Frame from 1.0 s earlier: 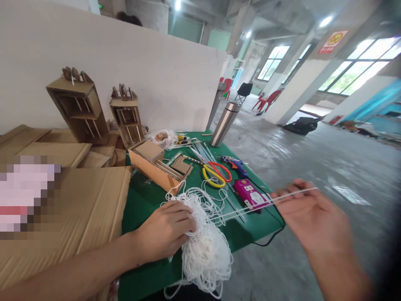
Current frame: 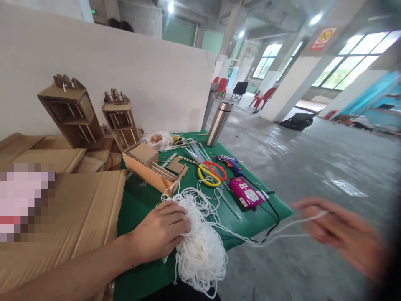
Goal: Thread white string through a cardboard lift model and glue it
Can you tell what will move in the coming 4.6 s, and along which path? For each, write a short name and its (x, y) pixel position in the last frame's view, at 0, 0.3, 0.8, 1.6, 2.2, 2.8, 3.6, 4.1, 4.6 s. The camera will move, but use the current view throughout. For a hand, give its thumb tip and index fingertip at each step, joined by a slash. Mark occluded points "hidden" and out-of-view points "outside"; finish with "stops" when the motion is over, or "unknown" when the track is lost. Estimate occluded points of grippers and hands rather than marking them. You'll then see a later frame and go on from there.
tangled bundle of white string: (198, 241) (197, 241) (197, 241) (198, 241) (204, 247) (205, 246) (194, 233) (199, 237) (184, 226)
left hand: (181, 229)/(189, 235) (182, 230)/(190, 235) (180, 230)/(188, 236) (178, 233)/(186, 237) (182, 253)/(189, 250) (190, 241)/(191, 232) (181, 228)/(182, 227) (184, 238)/(191, 232) (174, 222)/(175, 222)
right hand: (281, 216)/(270, 212) (200, 227)/(194, 226) (223, 191)/(223, 191) (214, 229)/(210, 234) (221, 215)/(222, 225) (201, 220)/(202, 230) unknown

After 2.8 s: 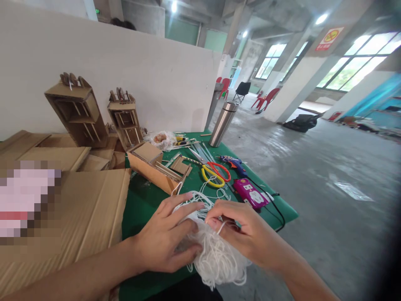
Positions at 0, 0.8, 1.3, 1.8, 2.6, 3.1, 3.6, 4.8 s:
tangled bundle of white string: (213, 247) (200, 233) (205, 237) (190, 226) (188, 225) (189, 225) (192, 229) (190, 211)
left hand: (197, 242)/(197, 233) (187, 228)/(188, 227) (189, 239)/(197, 232) (179, 222)/(180, 222) (180, 213)/(179, 218) (179, 210)/(179, 217) (179, 221)/(185, 218) (184, 215)/(186, 198)

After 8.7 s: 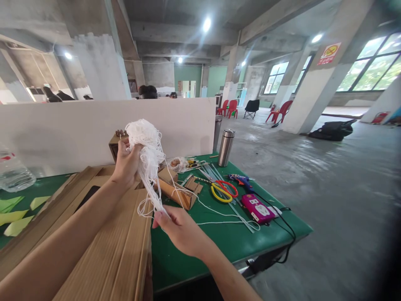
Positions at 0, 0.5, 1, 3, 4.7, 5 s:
tangled bundle of white string: (147, 150) (150, 155) (156, 164) (230, 155) (237, 154) (242, 160)
left hand: (145, 143)/(134, 139) (156, 161)/(137, 144) (159, 163)/(152, 154) (123, 199)/(122, 186) (140, 198)/(135, 201) (128, 192)/(117, 201)
right hand: (154, 212)/(156, 230) (146, 271)/(160, 291) outside/(190, 299) (231, 141)/(231, 136) (247, 144)/(244, 142) (247, 145)/(245, 143)

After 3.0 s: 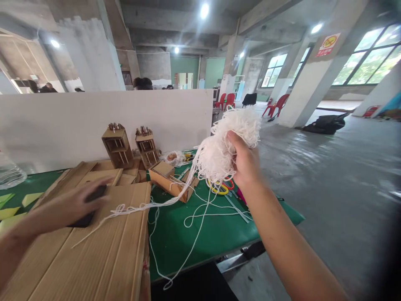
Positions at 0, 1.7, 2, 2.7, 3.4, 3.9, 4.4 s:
tangled bundle of white string: (227, 147) (234, 146) (238, 152) (193, 167) (180, 191) (176, 200) (169, 191)
left hand: (117, 193)/(116, 180) (135, 192)/(130, 195) (122, 186)/(111, 196) (186, 185)/(181, 192) (144, 153)/(145, 163) (167, 187)/(167, 167) (163, 176)/(157, 171)
right hand: (228, 133)/(228, 127) (244, 136)/(241, 134) (244, 136)/(242, 136) (187, 161)/(196, 146) (182, 201)/(185, 168) (182, 212)/(183, 171) (204, 182)/(199, 187)

